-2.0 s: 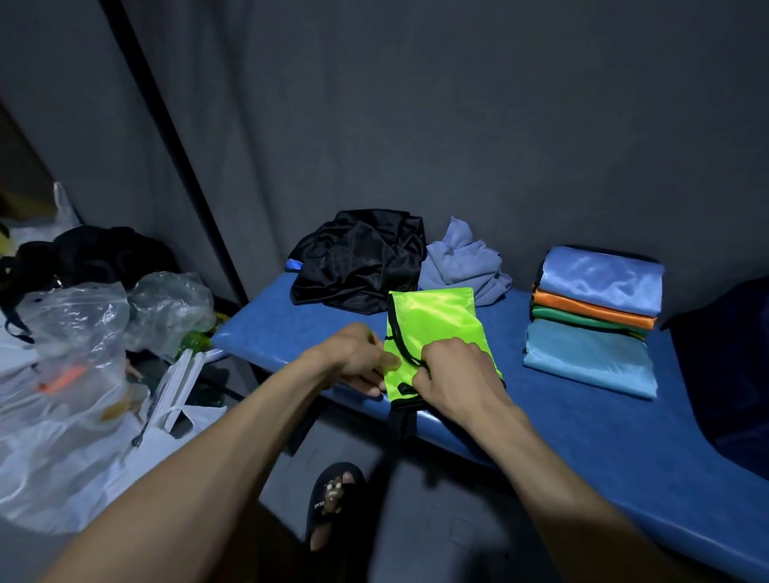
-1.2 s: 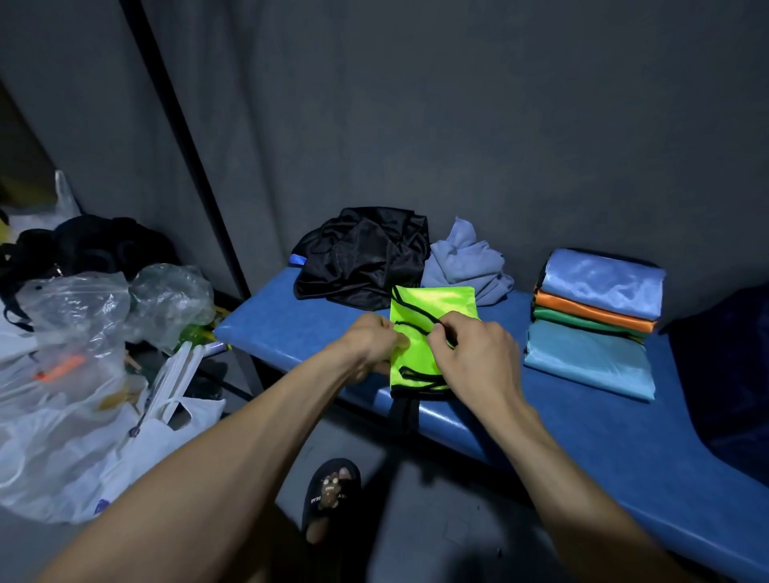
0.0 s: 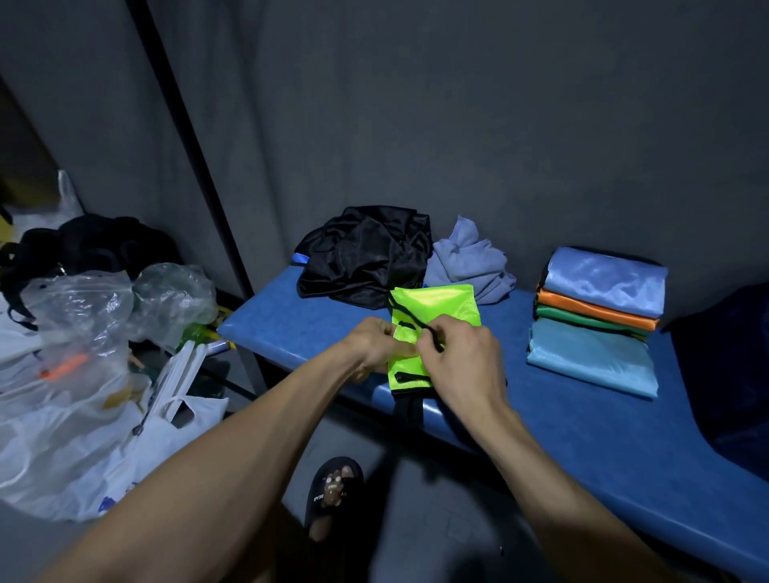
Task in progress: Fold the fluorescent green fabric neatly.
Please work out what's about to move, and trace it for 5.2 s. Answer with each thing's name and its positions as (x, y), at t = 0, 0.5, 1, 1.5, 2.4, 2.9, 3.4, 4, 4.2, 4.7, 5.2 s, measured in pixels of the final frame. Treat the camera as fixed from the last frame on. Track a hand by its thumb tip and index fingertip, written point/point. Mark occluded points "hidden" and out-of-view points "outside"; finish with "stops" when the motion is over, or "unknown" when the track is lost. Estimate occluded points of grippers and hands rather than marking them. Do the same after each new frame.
fluorescent green fabric with black trim: (430, 334) (438, 334) (432, 332) (438, 332) (437, 331) (443, 332) (441, 329) (441, 329) (443, 339) stops
left hand: (414, 355)/(408, 349) (408, 322)/(419, 339) (406, 329)/(422, 336) (411, 330)/(398, 337) (421, 363)/(419, 364) (455, 372)/(466, 366) (449, 374)/(448, 382) (447, 377)/(465, 371) (388, 384)/(430, 356) (406, 406)/(408, 391) (418, 365)/(400, 379)
right hand: (426, 329)/(429, 337) (386, 391)/(399, 365) (438, 389)/(432, 337) (461, 387)/(438, 354) (449, 401)/(434, 361) (486, 419)/(484, 401) (480, 354)/(484, 361) (471, 358)/(474, 372) (465, 393)/(480, 383) (457, 413)/(447, 377) (452, 424)/(443, 374)

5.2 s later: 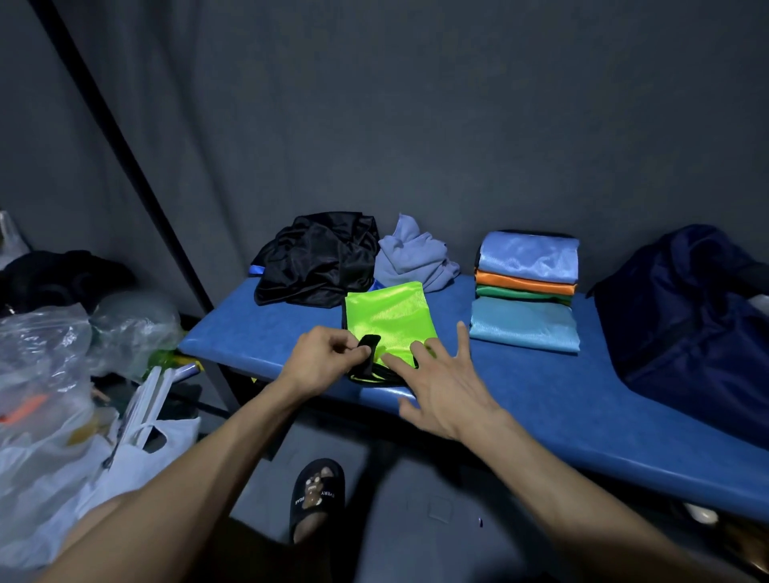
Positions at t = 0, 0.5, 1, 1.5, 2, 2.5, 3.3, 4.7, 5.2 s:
fluorescent green fabric with black trim: (390, 328) (392, 330) (394, 329) (391, 346) (387, 334) (385, 332) (382, 332) (394, 334) (485, 290)
left hand: (368, 350)/(352, 365) (362, 347)/(363, 349) (353, 367)/(369, 343) (362, 334)/(356, 365) (352, 312)/(335, 338) (349, 315)/(348, 322) (340, 327)/(354, 337) (356, 310)/(349, 335) (445, 266)/(430, 282)
right hand: (403, 398)/(393, 355) (410, 399)/(402, 355) (409, 388)/(404, 346) (433, 351)/(422, 339) (427, 321)/(426, 327) (423, 316)/(429, 319) (423, 319)/(431, 324) (418, 302)/(426, 312) (515, 277)/(522, 282)

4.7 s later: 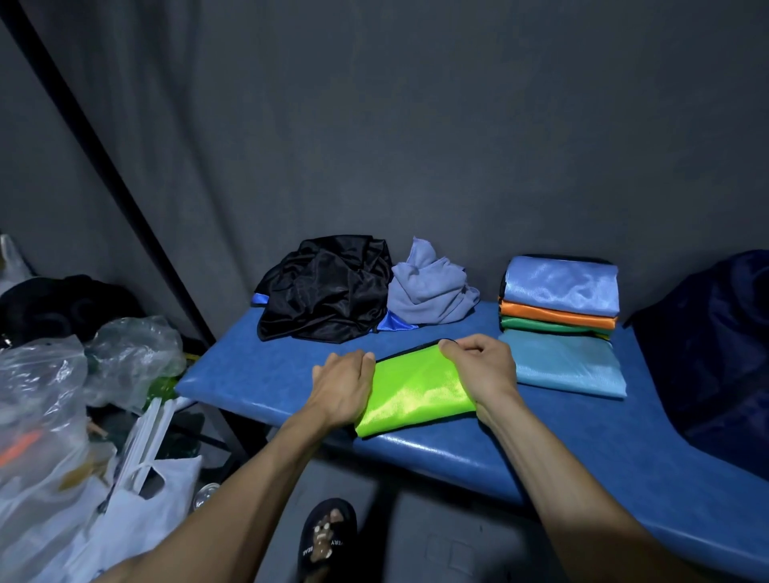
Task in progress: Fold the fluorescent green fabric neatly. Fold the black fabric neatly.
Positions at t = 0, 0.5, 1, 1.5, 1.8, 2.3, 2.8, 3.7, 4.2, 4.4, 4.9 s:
fluorescent green fabric with black trim: (417, 389) (529, 337) (576, 330) (591, 335) (580, 352) stops
black satin fabric: (326, 287) (326, 287) (326, 287) (326, 287) (326, 287) (326, 287) (326, 287) (321, 279) (450, 356) (477, 375) (459, 411)
left hand: (369, 350)/(362, 378) (469, 300)/(453, 320) (520, 306)/(507, 316) (571, 348)/(568, 341) (570, 366)/(567, 334) (540, 380)/(554, 330) (533, 364)/(542, 317) (272, 248)/(283, 246) (356, 231)/(378, 223) (367, 288)/(366, 275) (401, 390)/(424, 357)
right hand: (439, 341)/(448, 351) (550, 313)/(558, 319) (600, 317)/(612, 325) (595, 328)/(604, 326) (566, 346)/(559, 330) (561, 371)/(561, 330) (552, 354)/(564, 333) (419, 355)/(427, 327) (487, 342)/(478, 335) (508, 328)/(495, 334) (497, 307)/(448, 330)

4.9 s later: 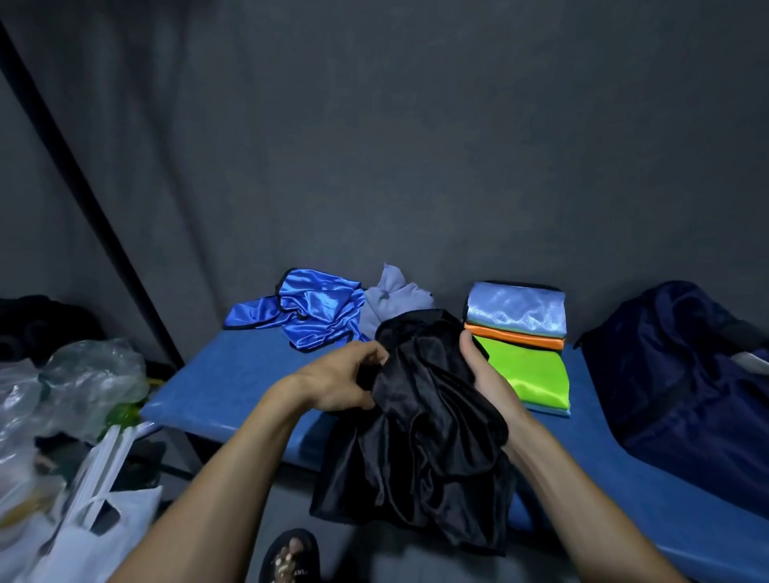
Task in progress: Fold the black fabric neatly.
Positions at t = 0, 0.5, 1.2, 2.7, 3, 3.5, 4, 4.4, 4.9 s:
black satin fabric: (423, 427) (406, 428) (392, 407) (397, 440) (409, 455) (425, 451) (417, 437) (383, 517) outside
left hand: (370, 408)/(392, 376) (331, 356)/(337, 347) (386, 308)/(400, 316) (342, 366)/(331, 370) (331, 364)/(319, 337) (324, 352)/(309, 351) (331, 305)/(328, 295) (316, 221)/(332, 208) (382, 96)/(431, 75)
right hand: (457, 329)/(413, 350) (468, 342)/(487, 393) (430, 356)/(436, 354) (372, 401)/(385, 359) (393, 421)/(384, 374) (377, 388)/(374, 381) (409, 368)/(434, 369) (462, 292)/(469, 294) unknown

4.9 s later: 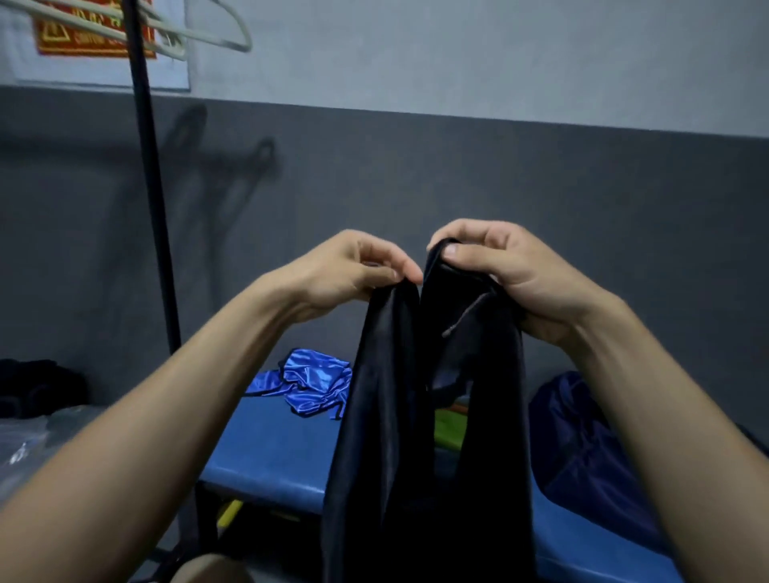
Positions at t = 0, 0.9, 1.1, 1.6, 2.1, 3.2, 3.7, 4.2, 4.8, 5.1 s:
black satin fabric: (415, 469) (398, 527) (414, 524) (480, 516) (501, 475) (445, 433) (433, 440) (414, 441) (373, 438) (385, 433)
left hand: (398, 281)/(416, 286) (432, 319)/(443, 286) (459, 331)/(463, 298) (525, 319)/(530, 278) (523, 308)/(508, 346) (343, 321)/(333, 341) (335, 300)/(332, 297) (334, 281)/(325, 279) (364, 254)/(354, 252) (339, 262)/(330, 263)
right hand: (441, 255)/(432, 255) (440, 320)/(451, 336) (457, 324)/(483, 338) (531, 324)/(548, 340) (523, 295)/(535, 310) (581, 267)/(588, 279) (592, 337)/(596, 342) (566, 371)/(562, 356) (477, 429)/(454, 407) (498, 401)/(494, 385)

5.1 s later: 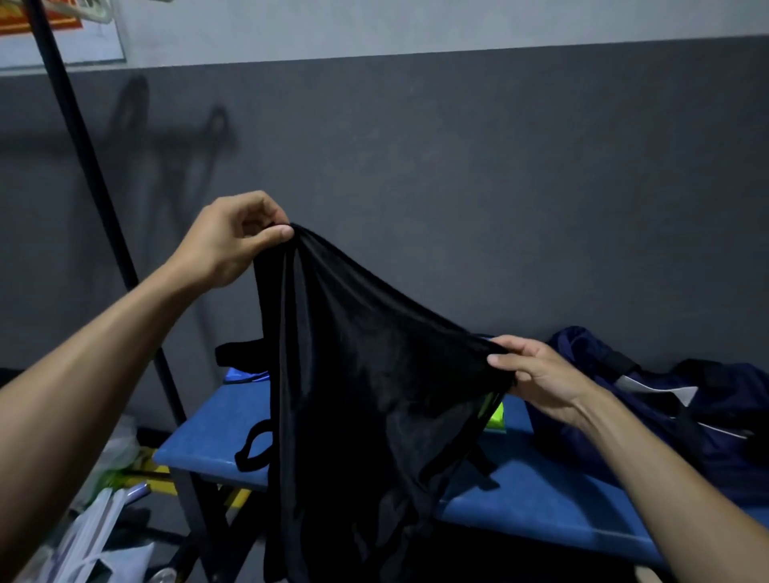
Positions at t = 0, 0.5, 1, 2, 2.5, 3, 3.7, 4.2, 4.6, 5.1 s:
black satin fabric: (361, 415) (391, 423) (408, 419) (380, 450) (372, 458) (389, 455) (428, 434) (385, 455) (406, 438) (376, 431)
left hand: (291, 233)/(280, 234) (289, 275)/(282, 264) (270, 274)/(270, 285) (381, 327)/(376, 338) (372, 310)/(374, 328) (334, 325)/(346, 323) (372, 385)/(348, 398) (346, 384)/(305, 365) (345, 352)/(335, 321) (362, 267)/(350, 247)
right hand: (484, 368)/(480, 351) (527, 326)/(521, 311) (564, 270)/(547, 251) (378, 316)/(382, 303) (370, 321)/(383, 317) (408, 323)/(411, 313) (443, 310)/(441, 300) (454, 324)/(453, 307) (472, 298)/(469, 282) (455, 285)/(446, 269)

